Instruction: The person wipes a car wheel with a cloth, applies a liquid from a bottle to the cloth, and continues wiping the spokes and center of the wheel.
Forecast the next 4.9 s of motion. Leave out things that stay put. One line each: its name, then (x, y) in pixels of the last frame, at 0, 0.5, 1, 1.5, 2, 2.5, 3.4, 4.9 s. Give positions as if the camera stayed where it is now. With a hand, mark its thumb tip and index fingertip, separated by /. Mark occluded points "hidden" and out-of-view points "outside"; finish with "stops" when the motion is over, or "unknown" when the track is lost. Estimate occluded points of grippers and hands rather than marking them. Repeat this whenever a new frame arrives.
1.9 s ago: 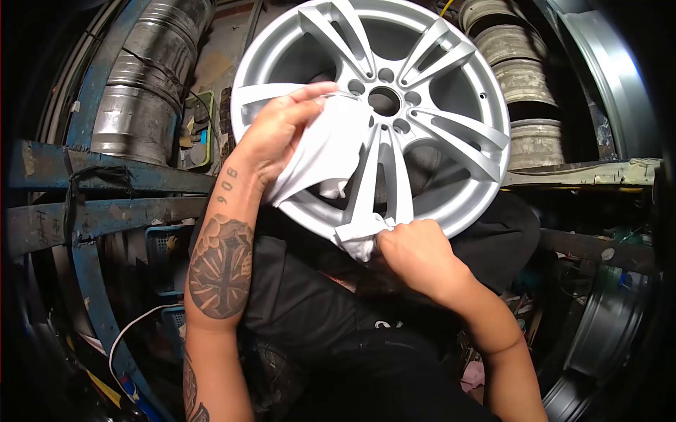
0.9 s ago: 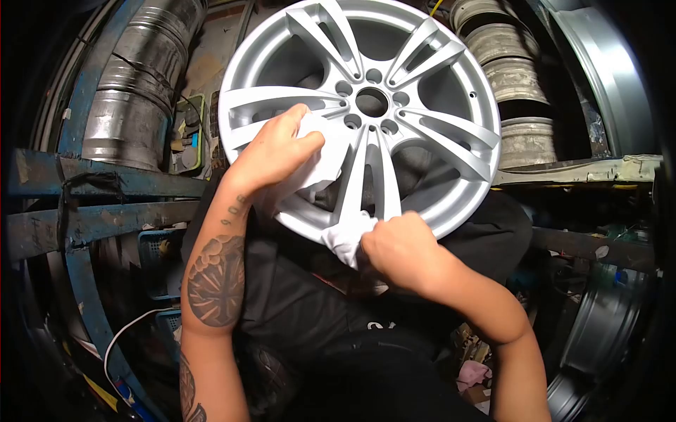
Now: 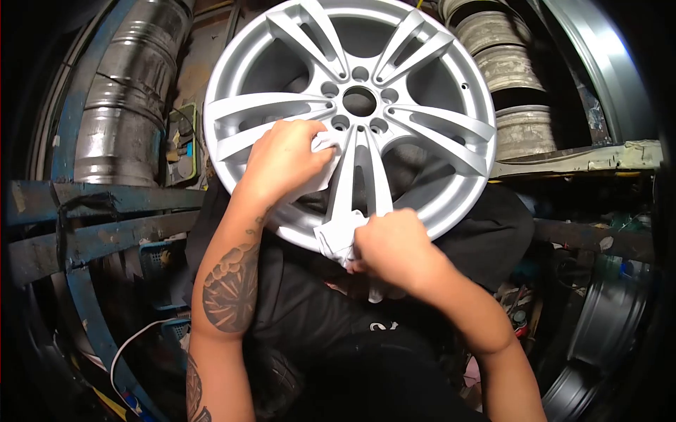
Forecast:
silver alloy wheel: (357, 105) (364, 100) (385, 88) (407, 91) (402, 93) (392, 95) (341, 107) (344, 105)
small white cloth: (321, 164) (348, 163) (278, 199) (278, 199) (278, 199) (278, 199) (309, 114) (240, 131)
large white cloth: (340, 236) (404, 251) (426, 183) (417, 185) (420, 198) (432, 216) (356, 251) (353, 250)
left hand: (330, 149)/(323, 138) (352, 142)/(363, 129) (414, 159)/(410, 139) (411, 166)/(393, 150) (401, 179)/(405, 156) (410, 194)/(421, 187) (330, 90)/(320, 88) (257, 80)/(250, 85)
right hand: (354, 261)/(375, 248) (434, 210)/(404, 211) (481, 145)/(403, 123) (456, 160)/(416, 147) (445, 157)/(408, 148) (469, 173)/(407, 151) (368, 272)/(390, 253) (374, 265)/(386, 264)

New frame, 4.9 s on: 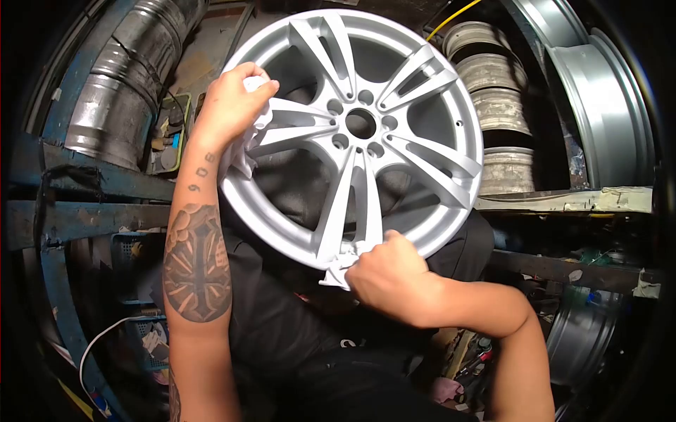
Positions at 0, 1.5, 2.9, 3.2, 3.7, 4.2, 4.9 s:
small white cloth: (249, 132) (291, 135) (342, 134) (345, 134) (343, 120) (340, 106) (340, 111)
large white cloth: (342, 266) (342, 269) (337, 256) (334, 259) (346, 250) (349, 254) (352, 254)
left hand: (275, 83)/(266, 87) (308, 112)/(303, 83) (364, 94)/(332, 71) (364, 93)/(332, 74) (373, 129)/(362, 104) (351, 98)/(335, 75) (361, 93)/(335, 77)
right hand: (362, 282)/(373, 282) (349, 284)/(369, 275) (338, 279)/(360, 271) (342, 277)/(363, 262) (360, 273)/(370, 261) (349, 262)/(363, 263) (352, 273)/(356, 256)

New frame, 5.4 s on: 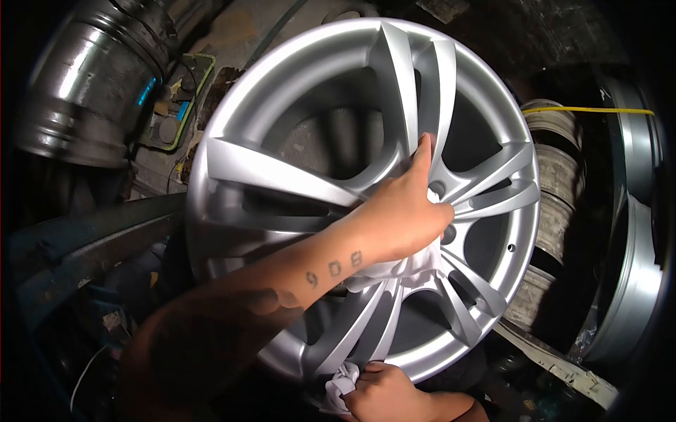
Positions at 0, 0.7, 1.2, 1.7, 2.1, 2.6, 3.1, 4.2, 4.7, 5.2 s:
silver alloy wheel: (412, 222) (406, 222) (397, 232) (402, 235) (407, 237) (417, 283) (415, 276) (413, 279) (409, 274) (408, 258)
small white cloth: (404, 266) (327, 272) (328, 308) (330, 347) (332, 381) (343, 290) (358, 279) (356, 289) (355, 301) (356, 302)
large white cloth: (341, 386) (339, 390) (336, 387) (334, 385) (332, 384) (334, 382) (338, 384) (334, 395) (340, 403) outside
left hand: (438, 210)/(411, 143) (397, 321)/(416, 286) (338, 392)/(356, 355) unknown
right hand: (325, 404)/(345, 392) (340, 399)/(349, 392) (359, 398)/(359, 391) unknown

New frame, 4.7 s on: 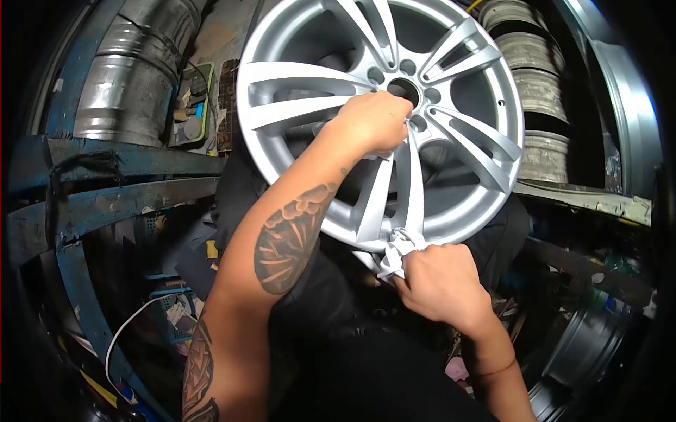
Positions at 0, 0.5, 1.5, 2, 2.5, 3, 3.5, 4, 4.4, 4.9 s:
silver alloy wheel: (398, 99) (398, 99) (402, 97) (412, 97) (402, 96) (407, 93) (402, 93) (393, 93) (396, 94) (411, 93)
small white cloth: (378, 154) (377, 150) (406, 166) (354, 199) (350, 200) (356, 191) (343, 186) (335, 186) (338, 190) (357, 189)
large white cloth: (397, 253) (426, 269) (389, 240) hidden hidden hidden hidden hidden hidden hidden
left hand: (401, 125)/(403, 116) (401, 120)/(403, 107) (442, 198)/(462, 155) (436, 277)/(466, 215) (438, 259)/(451, 218) (431, 259)/(451, 217) (431, 259)/(441, 203) (427, 261)/(437, 196) (428, 274)/(443, 215) (440, 293)/(456, 238)
right hand: (397, 265)/(417, 268) (437, 276)/(456, 275) (415, 250)/(416, 250) (417, 256)/(415, 250) (417, 240)/(415, 228) (424, 229)/(424, 212) (412, 232)/(401, 207) (412, 235)/(403, 214) (407, 247)/(401, 229) (408, 255)/(406, 239)

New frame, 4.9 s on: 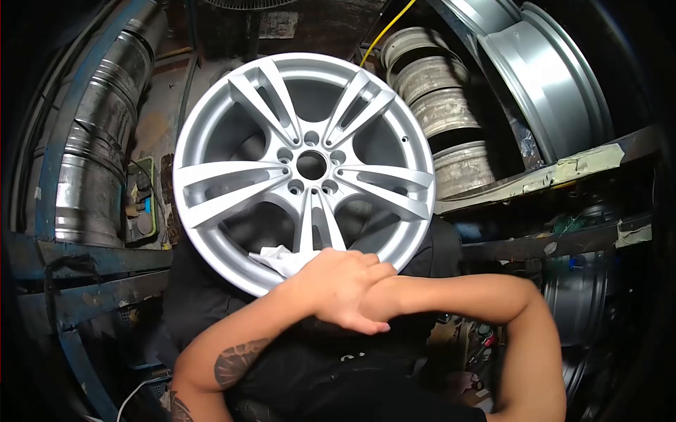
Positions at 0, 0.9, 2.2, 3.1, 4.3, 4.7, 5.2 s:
silver alloy wheel: (311, 167) (330, 170) (326, 171) (312, 171) (379, 174) stops
small white cloth: (283, 261) (308, 253) (307, 201) (306, 200) (335, 270) (338, 274) (333, 272)
large white cloth: hidden hidden (322, 291) (324, 304) (389, 199) (393, 199) (406, 190)
left hand: (377, 324)/(379, 276) (370, 320)/(382, 272) (308, 198)/(319, 184) (303, 201)/(314, 187) (367, 294)/(344, 281) (361, 313)/(339, 286) (359, 307)/(337, 282)
right hand: (347, 301)/(342, 289) (326, 305)/(326, 297) (351, 305)/(352, 304) (341, 318)/(344, 298) (395, 204)/(387, 198) (400, 209)/(394, 203) (414, 201)/(404, 195)

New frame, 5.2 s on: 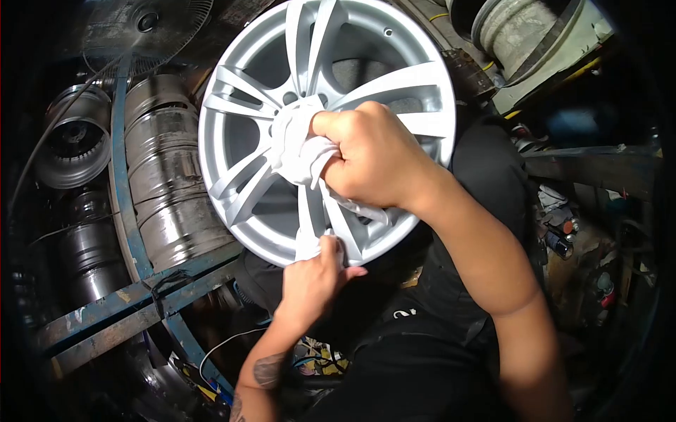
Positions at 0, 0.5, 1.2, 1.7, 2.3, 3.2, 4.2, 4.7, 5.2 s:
silver alloy wheel: (306, 122) (298, 130) (265, 139) (264, 143) (282, 141) (274, 146) (264, 149) (266, 148) (283, 142)
small white cloth: (311, 245) (306, 248) (253, 227) (253, 227) (253, 227) (283, 239) (290, 233) (298, 225) (249, 246)
large white cloth: (302, 146) (310, 151) (311, 145) (333, 133) (315, 152) (320, 146) (306, 153) (305, 166) (336, 141)
left hand: (362, 274)/(328, 251) (356, 261)/(326, 255) (230, 203)/(233, 216) (278, 157)/(281, 154) (279, 150)/(282, 123) (338, 262)/(323, 227) (320, 256)/(314, 256) (325, 263)/(324, 260) (258, 225)/(264, 222)
right hand: (320, 154)/(315, 148) (320, 145)/(309, 140) (324, 144)/(306, 137) (314, 103)/(308, 119) (320, 110)/(308, 110) (313, 106)/(302, 103) (312, 150)/(302, 142) (308, 156)/(299, 151) (328, 109)/(322, 95)

